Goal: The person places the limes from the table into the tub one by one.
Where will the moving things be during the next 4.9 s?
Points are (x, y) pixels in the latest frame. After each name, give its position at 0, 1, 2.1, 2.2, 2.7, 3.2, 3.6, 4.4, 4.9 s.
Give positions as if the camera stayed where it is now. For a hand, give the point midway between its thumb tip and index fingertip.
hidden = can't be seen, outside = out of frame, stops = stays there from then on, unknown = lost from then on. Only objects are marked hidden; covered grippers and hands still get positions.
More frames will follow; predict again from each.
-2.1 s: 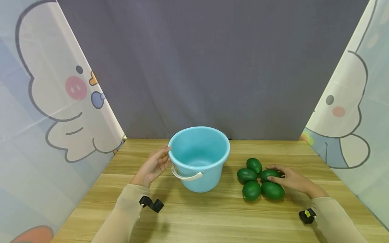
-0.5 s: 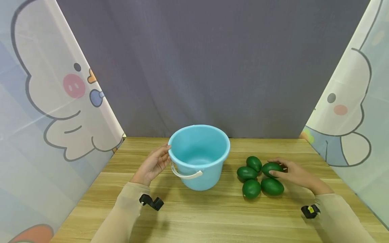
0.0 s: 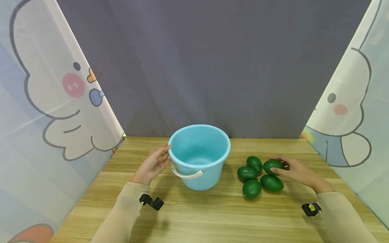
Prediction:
green lime: (274, 167) (272, 164) (269, 160) (268, 160) (265, 156) (263, 153) (261, 151) (258, 147) (256, 145)
right hand: (274, 166) (272, 164) (267, 159) (267, 159) (265, 156) (263, 153) (261, 151) (259, 147) (256, 146)

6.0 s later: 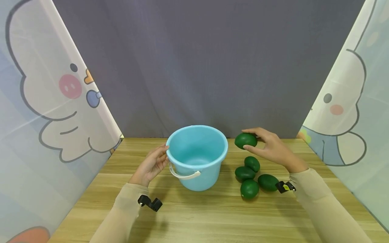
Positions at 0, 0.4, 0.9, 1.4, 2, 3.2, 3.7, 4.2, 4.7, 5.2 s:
green lime: (246, 141) (242, 140) (237, 139) (232, 139) (228, 137) (217, 141) (212, 151) (203, 163) hidden hidden
right hand: (246, 142) (242, 142) (237, 141) (232, 140) (227, 139) (215, 143) (214, 143) (220, 145) (226, 145) (233, 149)

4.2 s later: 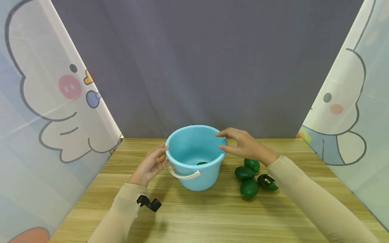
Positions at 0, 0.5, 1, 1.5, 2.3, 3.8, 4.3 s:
right hand: (219, 145) (226, 145) (232, 149) (239, 152) (248, 160) (263, 172) (266, 177)

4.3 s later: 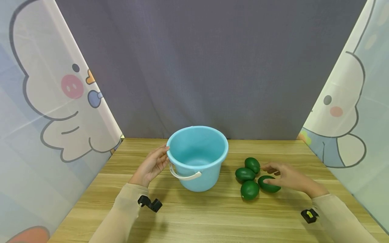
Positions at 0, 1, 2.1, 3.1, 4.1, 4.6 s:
green lime: (269, 184) (269, 183) (269, 183) (268, 182) (269, 177) (268, 175)
right hand: (266, 178) (268, 184) (268, 186) (268, 185) (268, 180) (267, 178)

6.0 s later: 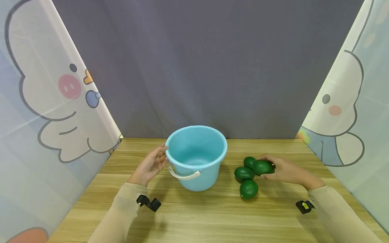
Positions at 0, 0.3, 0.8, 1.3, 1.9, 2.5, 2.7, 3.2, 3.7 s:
green lime: (263, 168) (261, 166) (259, 162) (257, 159) (254, 156) (251, 152) (251, 151) (249, 148) (245, 146)
right hand: (262, 171) (261, 169) (259, 165) (256, 161) (253, 158) (250, 155) (249, 154) (247, 151) (244, 148)

